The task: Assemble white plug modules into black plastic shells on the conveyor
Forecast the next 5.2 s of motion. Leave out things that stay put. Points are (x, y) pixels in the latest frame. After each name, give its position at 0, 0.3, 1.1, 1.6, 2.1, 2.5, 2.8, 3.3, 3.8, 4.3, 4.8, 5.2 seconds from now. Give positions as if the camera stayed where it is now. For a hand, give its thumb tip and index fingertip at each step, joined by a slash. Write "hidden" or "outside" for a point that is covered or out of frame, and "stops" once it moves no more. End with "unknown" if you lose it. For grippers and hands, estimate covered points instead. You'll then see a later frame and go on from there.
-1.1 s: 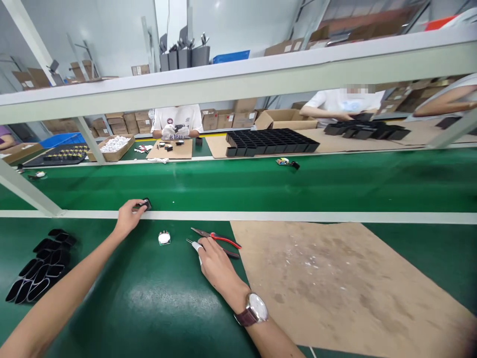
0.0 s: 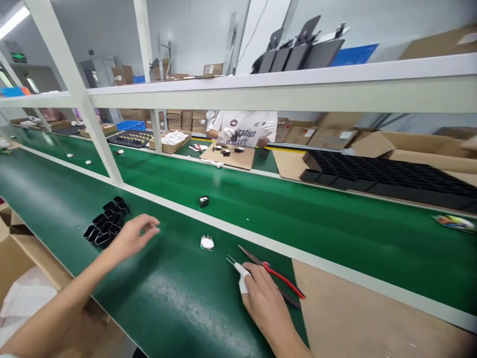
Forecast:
white plug module: (207, 243) (207, 243) (214, 276) (227, 269) (217, 272) (217, 270) (217, 269) (214, 271) (208, 258) (208, 261) (206, 260) (214, 257)
black plastic shell: hidden (114, 229) (204, 250) (210, 251) (209, 259) (209, 258) (209, 260) (210, 266) (209, 256) (207, 260) (204, 261) (215, 263)
metal tweezers: (243, 271) (253, 278) (253, 278) (253, 278) (253, 278) (253, 278) (253, 278) (253, 278) (253, 278) (242, 275) (243, 278) (246, 277)
left hand: (160, 230)/(158, 228) (123, 234)/(116, 233) (200, 263)/(214, 245) (206, 272)/(209, 238) (207, 281)/(217, 257) (206, 277)/(215, 256) (207, 279)/(217, 260) (210, 285)/(219, 266) (204, 274)/(214, 257) (204, 273)/(207, 262) (203, 275)/(209, 262) (206, 270)/(208, 266)
right hand: (249, 280)/(237, 277) (214, 258)/(213, 248) (223, 286)/(213, 265) (234, 279)/(230, 260) (226, 286)/(225, 264) (225, 286)/(222, 262) (223, 283)/(220, 262) (218, 288)/(215, 279) (236, 274)/(234, 259) (247, 281)/(234, 267) (248, 285)/(235, 273) (252, 285)/(238, 268)

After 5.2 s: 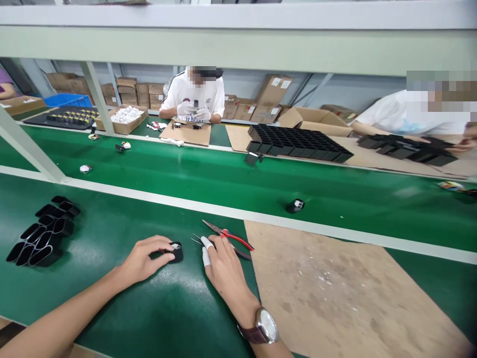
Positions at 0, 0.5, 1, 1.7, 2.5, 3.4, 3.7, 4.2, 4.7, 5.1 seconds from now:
white plug module: (175, 246) (176, 232) (230, 225) (330, 211) stops
black plastic shell: (175, 254) (171, 235) (159, 183) (326, 213) stops
white plug module: (85, 168) (85, 168) (85, 168) (117, 174) (171, 264) (181, 256) (184, 252) (182, 254) (183, 250) (180, 254)
black plastic shell: hidden hidden hidden hidden (33, 256) (162, 242) (165, 239) (159, 236) (168, 246) (167, 251)
left hand: (172, 255)/(174, 250) (167, 230)/(165, 229) (156, 182)/(153, 179) (123, 172)/(117, 168) (54, 254)/(42, 253) (172, 248)/(170, 240) (167, 254)/(168, 224) (154, 240)/(169, 228) (171, 257)/(176, 229) (172, 258)/(175, 227)
right hand: (214, 253)/(202, 242) (214, 254)/(202, 247) (220, 252)/(207, 242) (221, 252)/(206, 239) (184, 265)/(180, 252) (188, 261)/(178, 243) (190, 260)/(182, 242) (191, 258)/(181, 245) (191, 256)/(188, 241) (189, 260)/(183, 243)

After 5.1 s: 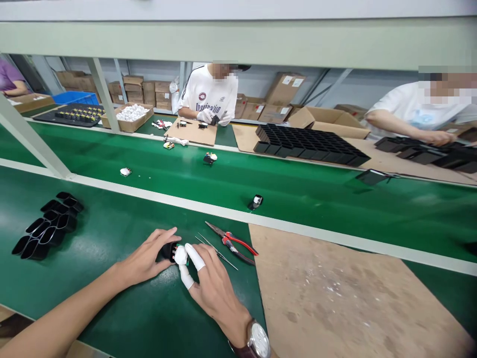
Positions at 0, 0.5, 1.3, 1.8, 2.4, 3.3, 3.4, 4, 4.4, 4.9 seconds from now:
black plastic shell: (167, 252) (169, 255) (170, 255) (173, 259) (172, 259) (169, 256) stops
white plug module: (125, 171) (125, 171) (125, 171) (162, 178) (165, 224) stops
metal tweezers: (217, 252) (217, 252) (217, 252) (217, 252) (210, 255) (198, 260) stops
left hand: (172, 259)/(177, 228) (171, 260)/(180, 233) (171, 266)/(178, 233) (168, 184)/(166, 175) (164, 239)/(166, 224) (172, 262)/(179, 239) (171, 261)/(178, 238) (171, 264)/(179, 242) stops
right hand: (189, 262)/(183, 244) (189, 264)/(181, 247) (180, 266)/(175, 252) (182, 266)/(175, 248) (196, 253)/(196, 239) (205, 263)/(197, 273) (205, 264)/(197, 274) (194, 259)/(187, 263) (198, 259)/(189, 258) (195, 259)/(186, 259)

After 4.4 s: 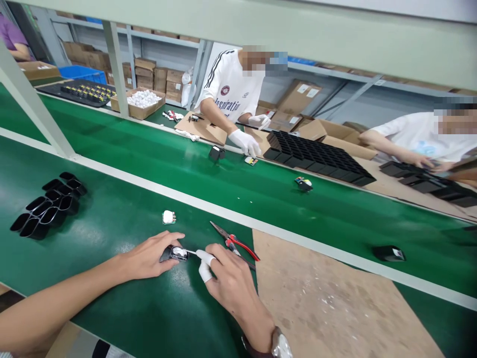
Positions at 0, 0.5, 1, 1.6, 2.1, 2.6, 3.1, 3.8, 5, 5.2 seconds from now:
black plastic shell: (174, 255) (173, 255) (174, 254) (173, 254) (174, 255) (174, 254) (174, 252) (175, 253) (178, 252) (184, 253)
metal tweezers: (203, 258) (203, 258) (203, 258) (202, 257) (205, 258) (202, 255) (202, 257) (202, 257) (208, 253) (215, 250)
left hand: (174, 260)/(184, 238) (174, 260)/(185, 237) (175, 260)/(186, 239) (175, 261)/(185, 239) (175, 260)/(184, 240) (175, 259)/(184, 237) (174, 259)/(183, 237) (175, 258)/(184, 236) (176, 260)/(185, 240) (178, 267)/(188, 248)
right hand: (206, 258)/(197, 257) (202, 258)/(193, 257) (202, 259)/(193, 264) (201, 259)/(194, 265) (205, 259)/(194, 254) (209, 260)/(198, 260) (206, 261)/(195, 260) (203, 261)/(192, 256) (213, 255)/(203, 248) (216, 251)/(207, 245)

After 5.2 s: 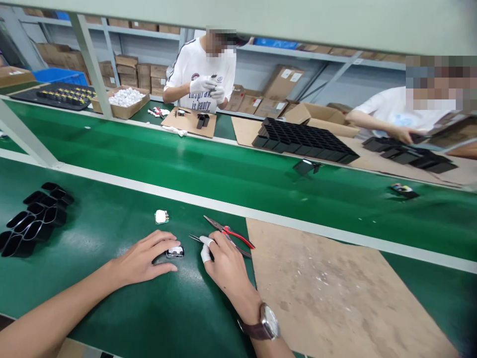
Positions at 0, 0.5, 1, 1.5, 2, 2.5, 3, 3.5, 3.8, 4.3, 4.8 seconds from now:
white plug module: (175, 250) (178, 252) (179, 251) (175, 207) (172, 181) (174, 177) stops
black plastic shell: (174, 253) (176, 254) (169, 254) (180, 245) (169, 186) (173, 182) stops
white plug module: (161, 216) (161, 216) (161, 216) (161, 216) (161, 216) (161, 217) (160, 219) (159, 220) (156, 217) (171, 264) (173, 254)
black plastic shell: hidden hidden hidden hidden hidden hidden hidden hidden (61, 177) (145, 243) (154, 242)
metal tweezers: (208, 245) (209, 245) (209, 245) (208, 244) (207, 243) (204, 238) (199, 240) (209, 244) stops
left hand: (173, 266)/(181, 246) (172, 258)/(176, 242) (172, 259)/(175, 245) (168, 232)/(167, 232) (162, 185)/(156, 179) (189, 217)/(183, 220) (152, 213)/(153, 221) (56, 185)/(49, 189) (71, 177)/(73, 177) (153, 249)/(165, 238) (167, 268)/(168, 248)
right hand: (210, 245)/(201, 240) (193, 255)/(186, 243) (184, 262)/(172, 250) (205, 246)/(199, 232) (214, 249)/(201, 233) (214, 248)/(201, 237) (209, 250)/(197, 248) (183, 242)/(174, 232) (163, 226)/(153, 218) (169, 265)/(164, 244) (190, 269)/(172, 253)

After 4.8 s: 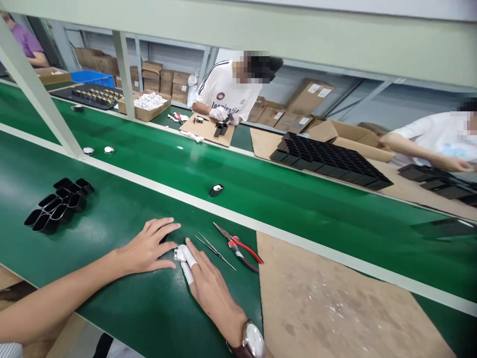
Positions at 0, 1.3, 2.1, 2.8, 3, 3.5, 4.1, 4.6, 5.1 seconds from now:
black plastic shell: (164, 239) (161, 235) (171, 249) (170, 251) (170, 251) (171, 252) (171, 253) (171, 256) (182, 263)
left hand: (174, 266)/(177, 247) (164, 253)/(167, 211) (172, 256)/(185, 232) (171, 257)/(184, 233) (171, 257)/(185, 233) (172, 259)/(186, 234) (173, 259)/(187, 236) (171, 263)/(182, 236) (185, 192)/(183, 174)
right hand: (195, 271)/(179, 252) (188, 263)/(183, 248) (193, 266)/(188, 250) (191, 264)/(184, 248) (191, 264)/(183, 247) (191, 264)/(184, 248) (189, 264)/(183, 251) (178, 268)/(175, 250) (180, 269)/(185, 245)

